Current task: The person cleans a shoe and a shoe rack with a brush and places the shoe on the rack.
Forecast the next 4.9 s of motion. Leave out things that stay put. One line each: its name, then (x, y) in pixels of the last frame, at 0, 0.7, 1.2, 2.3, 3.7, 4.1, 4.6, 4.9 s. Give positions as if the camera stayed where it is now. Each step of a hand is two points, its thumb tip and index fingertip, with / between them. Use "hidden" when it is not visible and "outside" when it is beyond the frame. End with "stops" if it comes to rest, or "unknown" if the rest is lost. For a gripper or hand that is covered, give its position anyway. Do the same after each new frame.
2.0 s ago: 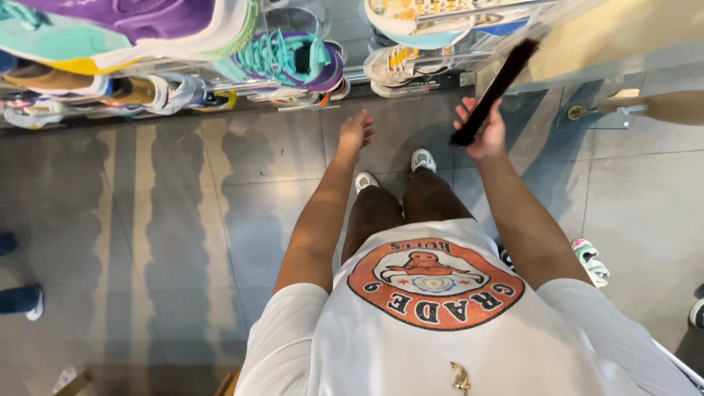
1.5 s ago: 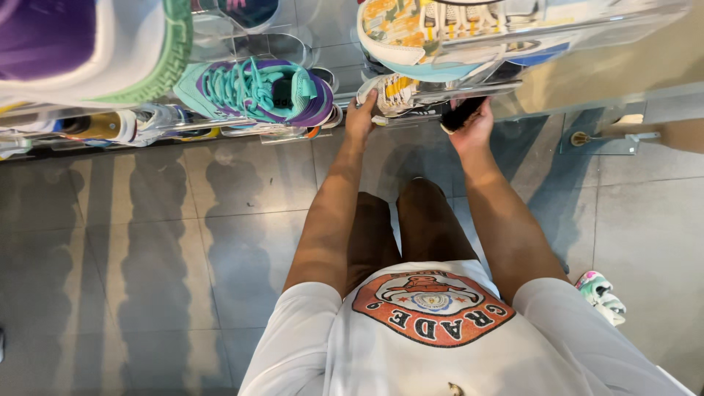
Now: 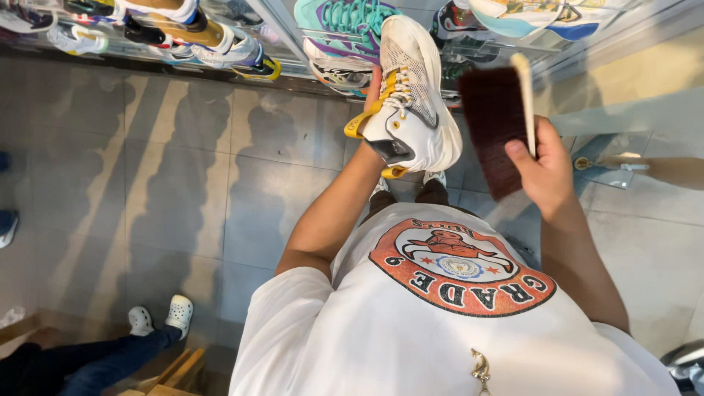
wooden brush with dark bristles: (498, 124) (456, 125) (474, 79) (489, 102) (506, 73) (482, 138) (483, 153) (528, 102)
white sneaker with yellow straps: (407, 101) (383, 136) (404, 143) (444, 128) (458, 141) (450, 135) (457, 123) (460, 124)
left hand: (378, 68)/(420, 64) (370, 98)/(413, 92) (397, 110)/(410, 98) (405, 98)/(446, 100) (422, 105)/(449, 106) (423, 99)/(457, 114) (421, 95)/(457, 105) (429, 97)/(454, 102)
right hand: (511, 148)/(513, 125) (492, 141)/(490, 91) (506, 114)/(511, 71) (526, 134)/(529, 90) (539, 110)/(531, 76) (525, 161)/(501, 134) (520, 176)/(506, 139) (548, 141)/(553, 102)

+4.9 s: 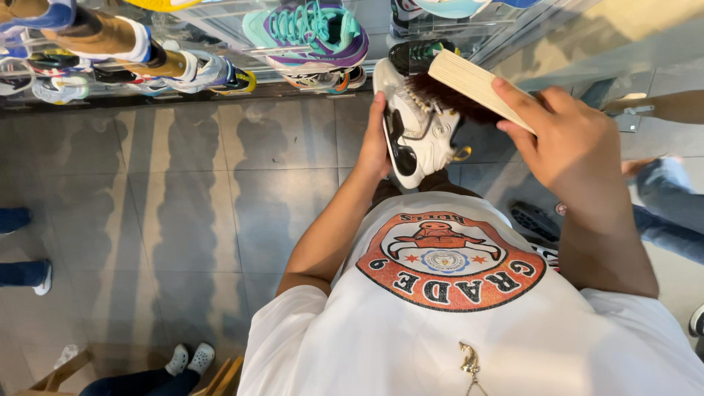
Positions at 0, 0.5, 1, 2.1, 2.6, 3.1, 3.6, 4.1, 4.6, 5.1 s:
wooden brush with dark bristles: (473, 95) (472, 89) (441, 107) (438, 134) (441, 150) (444, 162) (461, 147) (480, 116) (478, 107) (471, 119)
white sneaker with yellow straps: (416, 123) (392, 114) (380, 102) (389, 108) (389, 110) (383, 105) (384, 116) (393, 131) (418, 141) (405, 121)
left hand: (381, 101)/(412, 97) (347, 100)/(387, 85) (343, 105)/(391, 85) (346, 112)/(411, 94) (347, 119)/(411, 107) (367, 91)/(417, 83) (380, 107)/(427, 115) (373, 100)/(426, 122) (381, 106)/(421, 111) (384, 104)/(403, 100)
right hand: (502, 132)/(497, 93) (498, 132)/(504, 92) (476, 142)/(474, 105) (476, 153)/(473, 130) (480, 168)/(475, 149) (481, 174)/(477, 152) (496, 161)/(496, 135) (517, 144)/(520, 113) (516, 139)/(516, 108) (511, 144)/(510, 108)

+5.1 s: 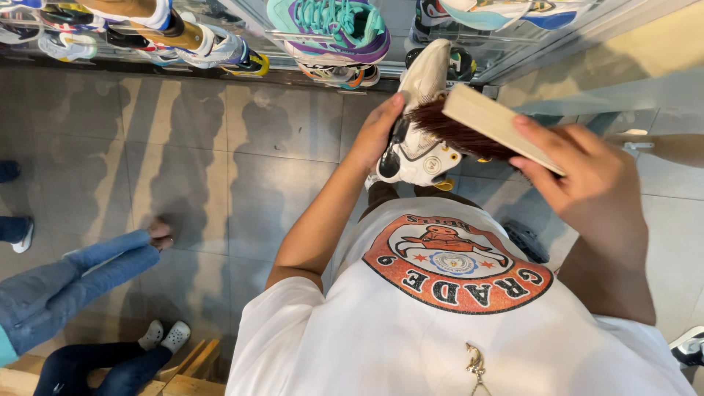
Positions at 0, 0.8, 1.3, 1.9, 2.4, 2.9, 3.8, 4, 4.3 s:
wooden brush with dark bristles: (487, 129) (499, 106) (535, 126) (533, 79) (515, 97) (463, 148) (466, 151) (542, 95) (534, 104)
white sneaker with yellow straps: (420, 123) (406, 112) (387, 115) (397, 132) (397, 128) (395, 117) (412, 105) (413, 110) (422, 114)
left hand: (403, 104)/(420, 102) (370, 104)/(381, 98) (365, 114)/(418, 102) (381, 106)/(438, 130) (380, 102)/(436, 127) (386, 97)/(433, 109) (379, 100)/(414, 95) (377, 105)/(408, 96) (407, 119)/(405, 103)
right hand: (524, 159)/(528, 123) (523, 143)/(534, 106) (550, 163)/(589, 119) (545, 125)/(584, 81) (528, 130)/(553, 92) (499, 170)/(500, 132) (504, 170)/(512, 140) (550, 133)/(585, 101) (553, 140)/(595, 102)

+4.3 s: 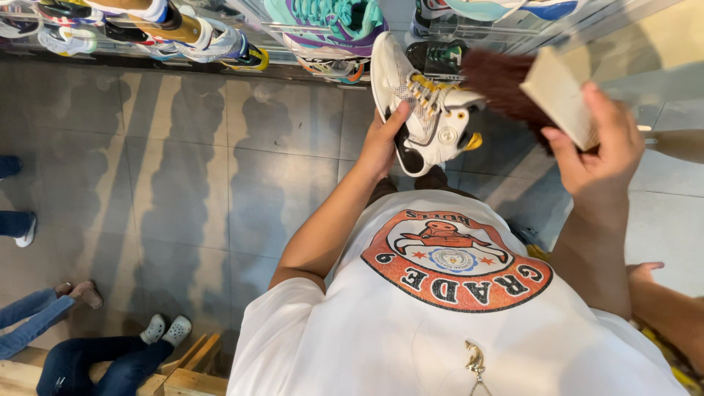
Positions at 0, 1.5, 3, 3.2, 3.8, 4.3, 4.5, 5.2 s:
wooden brush with dark bristles: (533, 97) (460, 35) (454, 54) (450, 83) (454, 55) (455, 36) (450, 52) (497, 119)
white sneaker with yellow straps: (420, 108) (413, 97) (408, 113) (413, 110) (399, 123) (403, 117) (404, 120) (444, 86)
left hand: (405, 112)/(404, 96) (377, 126)/(404, 119) (377, 142)/(404, 136) (378, 133)/(407, 136) (367, 144)/(397, 147) (372, 137)/(400, 141) (374, 141)/(399, 144) (420, 116)/(409, 120)
right hand: (552, 134)/(595, 95) (481, 52)/(481, 31) (473, 72)/(472, 52) (468, 90)/(460, 76) (477, 66)/(476, 52) (490, 46)/(490, 25) (479, 63)/(478, 51) (503, 131)/(486, 133)

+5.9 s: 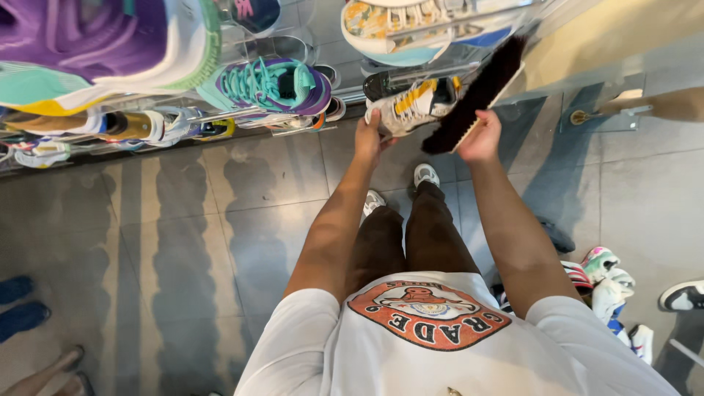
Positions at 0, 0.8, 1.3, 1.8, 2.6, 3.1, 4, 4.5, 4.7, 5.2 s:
wooden brush with dark bristles: (480, 96) (462, 82) (473, 81) (512, 152) outside hidden hidden outside outside (277, 315)
white sneaker with yellow straps: (411, 106) (399, 87) (392, 100) stops
black and white high-top sneaker: hidden hidden hidden hidden hidden hidden hidden (290, 293) (251, 208) (312, 258)
left hand: (378, 107)/(377, 113) (377, 69)/(370, 74) (374, 81)/(361, 89) (345, 163)/(344, 166) (64, 308)/(109, 189) unknown
right hand: (478, 108)/(467, 99) (467, 75)/(456, 62) (473, 89)/(460, 76) (518, 160)/(499, 142) outside unknown

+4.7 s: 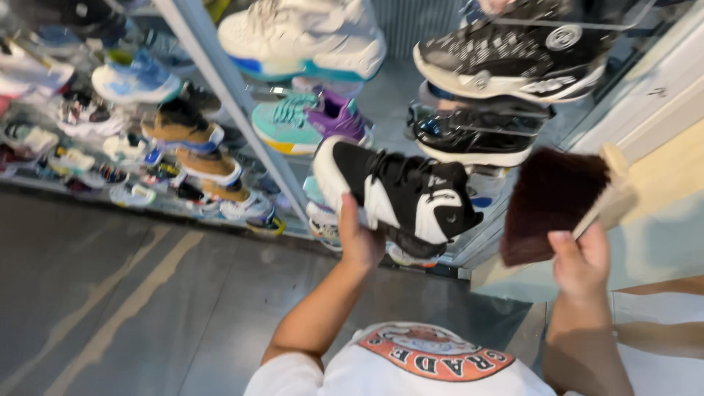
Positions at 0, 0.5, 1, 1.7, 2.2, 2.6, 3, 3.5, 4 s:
wooden brush with dark bristles: (563, 205) (440, 184) (438, 193) (422, 204) (474, 176) (457, 203) (440, 215) (440, 215) (476, 231)
black and white high-top sneaker: (396, 200) (417, 220) (407, 227) (401, 237) (390, 226) (375, 236) (354, 230) (352, 236) (377, 235)
left hand: (350, 204)/(361, 181) (357, 196)/(393, 185) (363, 215)/(382, 181) (369, 213)/(383, 177) (334, 198)/(375, 182) (326, 190)/(367, 183) (318, 180)/(365, 176) (331, 194)/(385, 201) (320, 207)/(361, 196)
right hand: (557, 239)/(572, 203) (505, 204)/(484, 180) (494, 218)/(492, 183) (473, 238)/(466, 208) (498, 213)/(514, 179) (488, 229)/(501, 196) (471, 251)/(484, 212) (465, 247)/(475, 213) (504, 261)/(522, 222)

